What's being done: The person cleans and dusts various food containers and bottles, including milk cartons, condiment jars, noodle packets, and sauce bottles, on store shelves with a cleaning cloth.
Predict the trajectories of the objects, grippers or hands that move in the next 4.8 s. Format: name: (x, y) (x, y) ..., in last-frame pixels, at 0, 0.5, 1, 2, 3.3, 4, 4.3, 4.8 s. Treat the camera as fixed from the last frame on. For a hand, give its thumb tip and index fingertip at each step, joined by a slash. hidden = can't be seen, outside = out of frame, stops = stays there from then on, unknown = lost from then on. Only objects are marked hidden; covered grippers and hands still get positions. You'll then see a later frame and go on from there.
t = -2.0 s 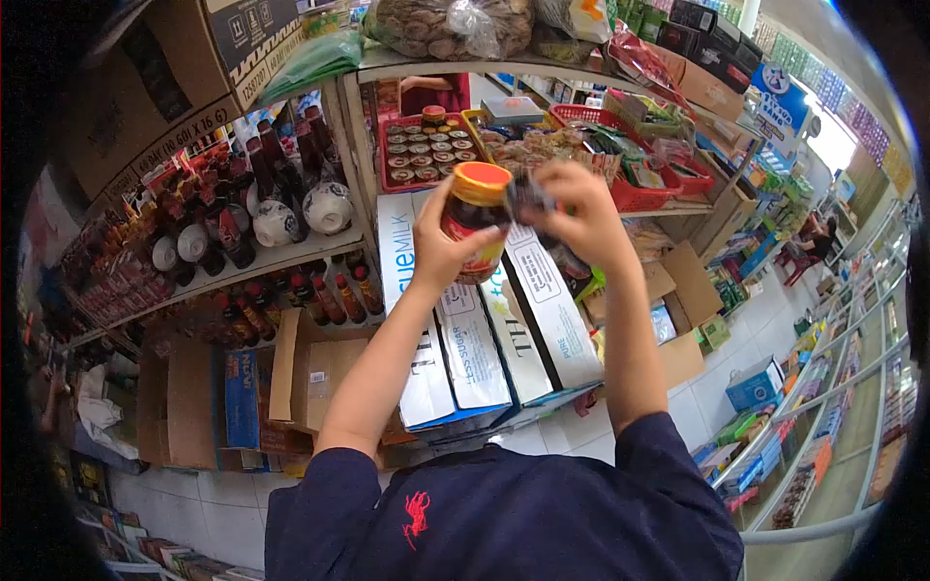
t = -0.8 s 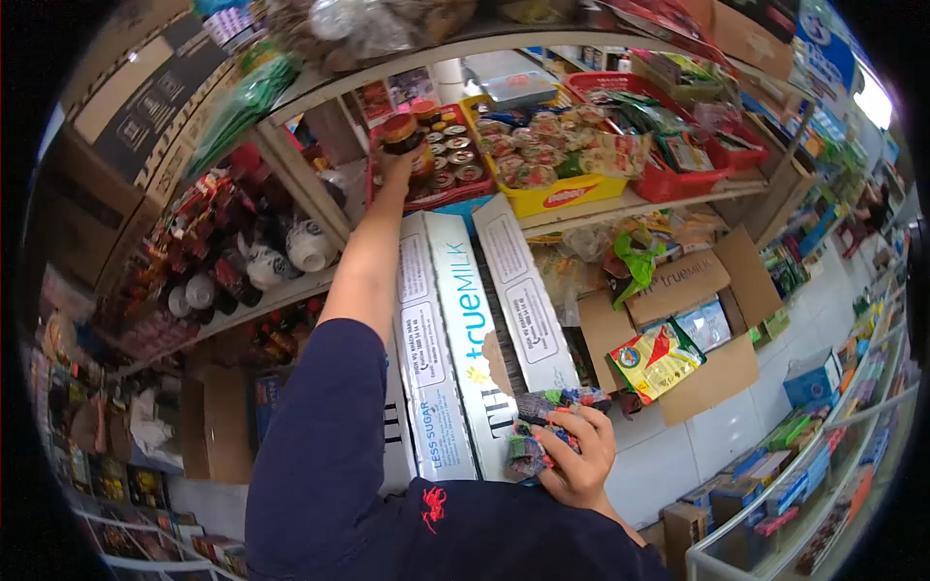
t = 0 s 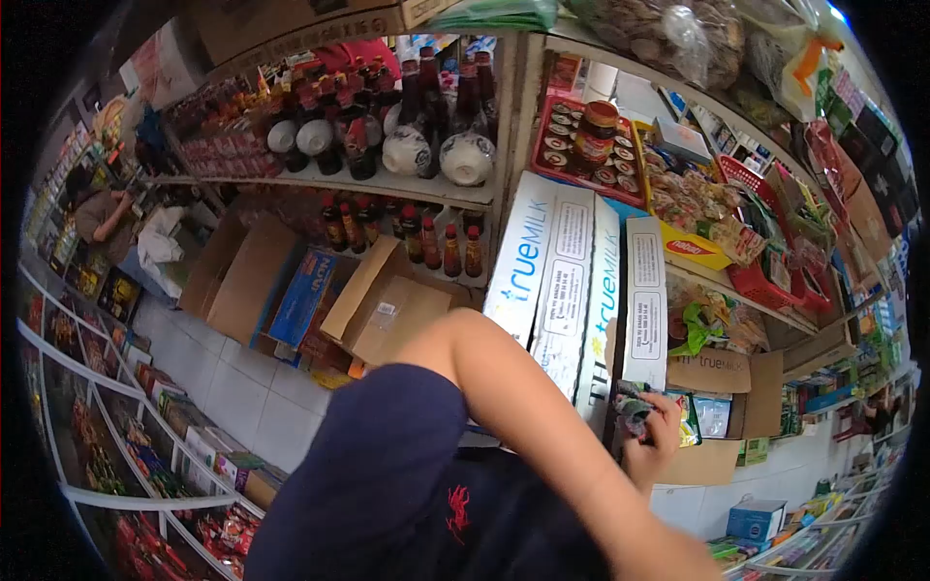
multicolored patterned cleaning cloth: (632, 411) (591, 333) (493, 216) (489, 294) (456, 356) (471, 310) (481, 288) (503, 216)
left hand: outside outside (466, 505)/(464, 494) (558, 538)/(560, 526) (449, 376)/(455, 340) (471, 325)/(470, 295) (483, 311)/(477, 275) (508, 230)/(496, 201)
right hand: (621, 419)/(638, 414) (590, 357)/(595, 319) (499, 227)/(494, 202) (496, 302)/(485, 273) (466, 371)/(473, 349) (472, 358)/(495, 330) (459, 357)/(492, 327) (459, 356)/(498, 330)

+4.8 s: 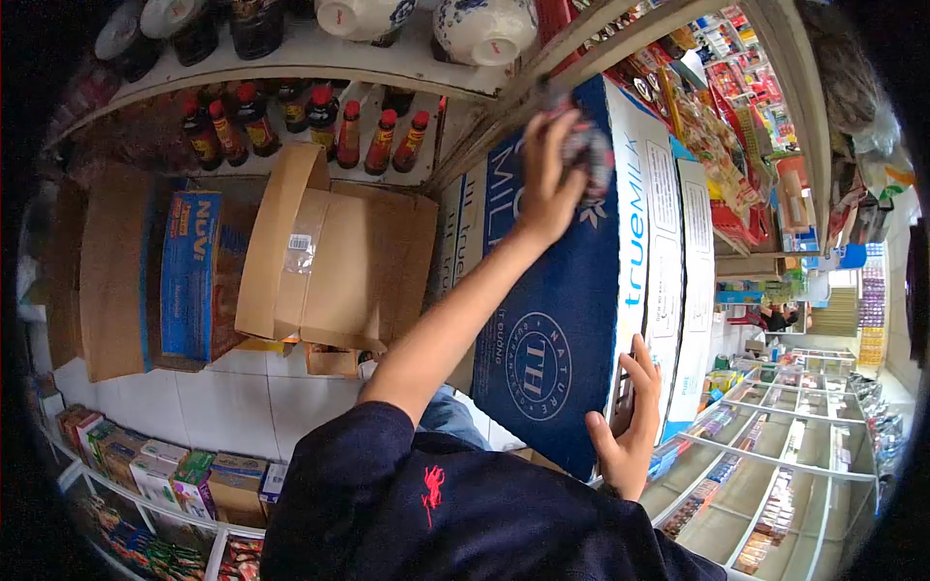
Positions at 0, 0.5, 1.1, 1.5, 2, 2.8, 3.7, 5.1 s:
multicolored patterned cleaning cloth: (578, 145) (505, 164) (524, 428) (588, 504) (558, 447) (564, 446) (564, 436) (511, 415)
left hand: (582, 169)/(570, 117) (510, 177)/(499, 147) (532, 448)/(518, 417) (579, 532)/(580, 490) (617, 432)/(645, 389) (626, 440)/(621, 386) stops
right hand: (587, 411)/(621, 358) (589, 417)/(624, 361) (617, 479)/(641, 454) (564, 510)/(602, 505) (550, 449)/(556, 460) (557, 455)/(557, 458) (551, 448)/(551, 453) (502, 434)/(501, 434)

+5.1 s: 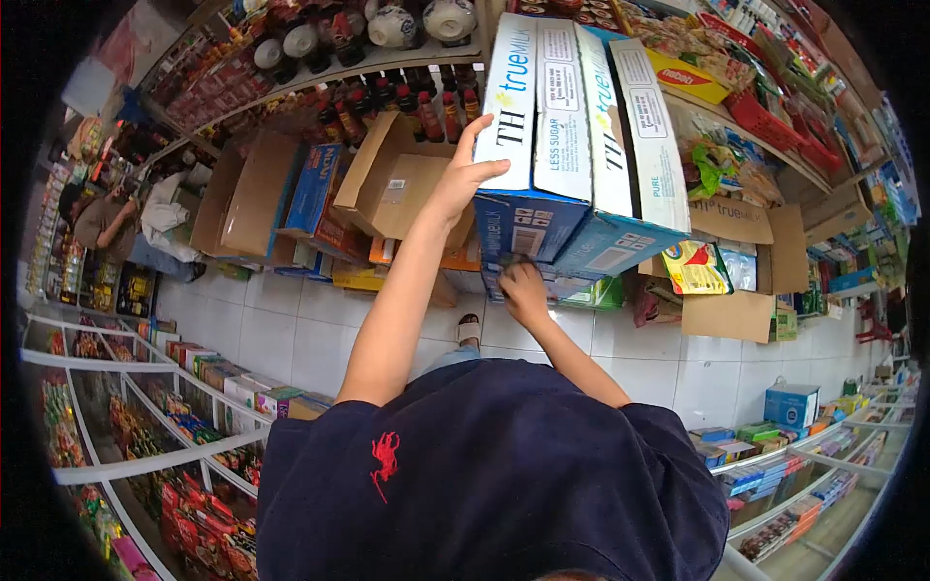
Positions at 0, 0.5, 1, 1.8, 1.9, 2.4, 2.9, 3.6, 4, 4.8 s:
multicolored patterned cleaning cloth: (513, 266) (588, 257) (642, 240) (695, 155) (683, 153) (688, 165) (678, 166) (632, 38) (680, 184) (631, 45)
light blue TH true MILK box with torn flap: (631, 142) (631, 142) (631, 142) (631, 142) (631, 142) (620, 130) (622, 122) (615, 124) (624, 119) (613, 128)
left hand: (512, 165)/(492, 118) (610, 206)/(615, 182) (614, 207)/(615, 185) (605, 202)/(619, 180) (616, 206)/(624, 185) (662, 207)/(647, 158) (658, 180)/(634, 157) (668, 184)/(649, 162) stops
right hand: (508, 291)/(502, 283) (576, 269)/(580, 261) (626, 258)/(644, 251) (700, 174)/(709, 144) (688, 172)/(692, 144) (700, 178)/(690, 149) (679, 177)/(679, 157) (635, 47)/(633, 36) (686, 190)/(691, 177) (636, 53)/(631, 40)

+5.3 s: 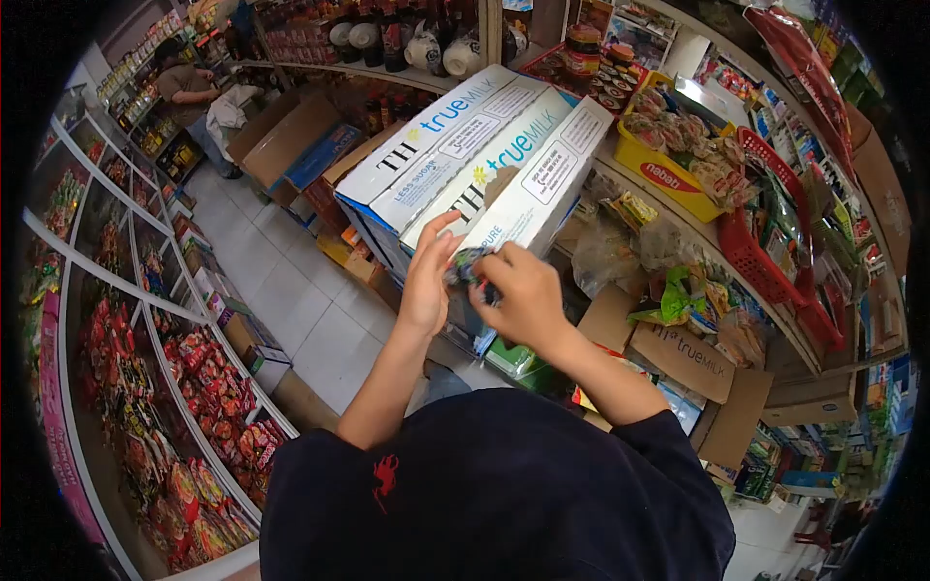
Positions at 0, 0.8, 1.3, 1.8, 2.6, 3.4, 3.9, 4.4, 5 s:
multicolored patterned cleaning cloth: (471, 269) (422, 300) (390, 233) (448, 179) (547, 82) (533, 103) (544, 97) (525, 116) (556, 84)
light blue TH true MILK box with torn flap: (517, 196) (514, 191) (510, 182) (513, 184) (511, 170) stops
left hand: (442, 233)/(459, 213) (401, 284)/(396, 259) (388, 253)/(371, 208) (422, 193)/(450, 159) (541, 87)/(552, 68) (521, 104)/(539, 84) (533, 96)/(555, 85) (515, 115)/(535, 101) (551, 85)/(567, 73)
right hand: (478, 289)/(484, 273) (477, 245)/(494, 226) (471, 237)/(495, 186) (451, 259)/(490, 188) (422, 247)/(489, 160) (425, 246)/(483, 174) (425, 247)/(484, 178) (427, 247)/(481, 178) (427, 248)/(483, 169)

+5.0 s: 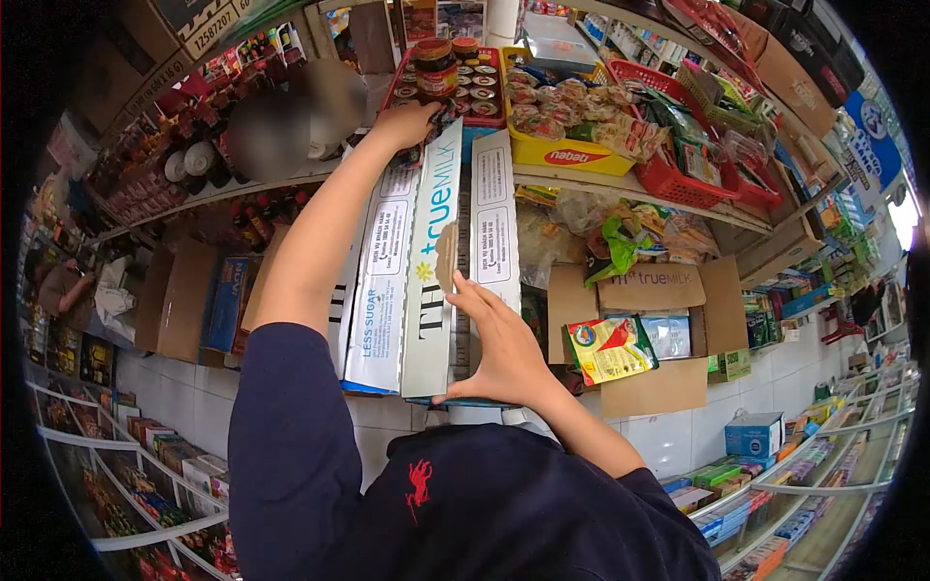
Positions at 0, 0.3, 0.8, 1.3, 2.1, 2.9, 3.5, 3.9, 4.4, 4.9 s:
multicolored patterned cleaning cloth: (433, 122) (437, 114) (434, 177) (428, 305) (453, 421) (506, 370) (511, 315) (521, 226) (520, 173) (499, 314)
left hand: (429, 126)/(438, 104) (430, 119)/(438, 98) (421, 187)/(431, 157) (409, 324)/(414, 290) (463, 430)/(443, 400) (527, 365)/(518, 341) (529, 360)/(495, 321) (525, 360)/(493, 322) (523, 359)/(498, 322) (527, 363)/(505, 321)
right hand: (441, 397)/(452, 294) (443, 397)/(453, 293) (441, 398)/(477, 271) (442, 399)/(487, 270) (472, 389)/(496, 296) (500, 383)/(507, 340) (505, 325)/(517, 289) (519, 240)/(537, 207) (516, 184)/(529, 156) (496, 313)/(501, 289)

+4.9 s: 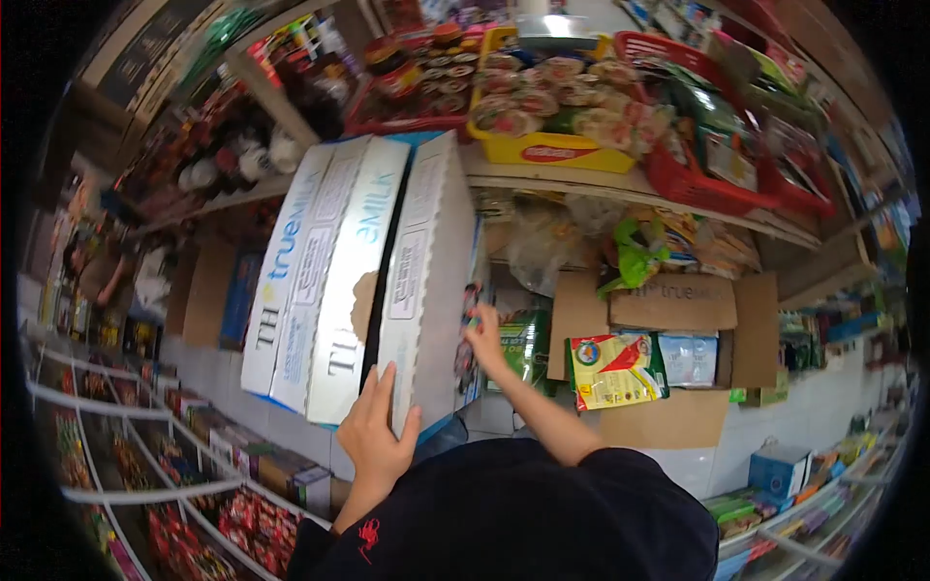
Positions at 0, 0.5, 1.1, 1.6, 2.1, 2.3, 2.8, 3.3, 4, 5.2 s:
multicolored patterned cleaning cloth: (469, 331) (469, 416) (571, 551) outside outside outside outside outside outside outside
left hand: (420, 412)/(395, 367) (408, 462)/(405, 444) (554, 565)/(568, 562) outside outside outside outside outside outside outside
right hand: (465, 331)/(475, 304) (468, 416)/(480, 388) (567, 558)/(597, 542) outside outside outside outside outside outside outside

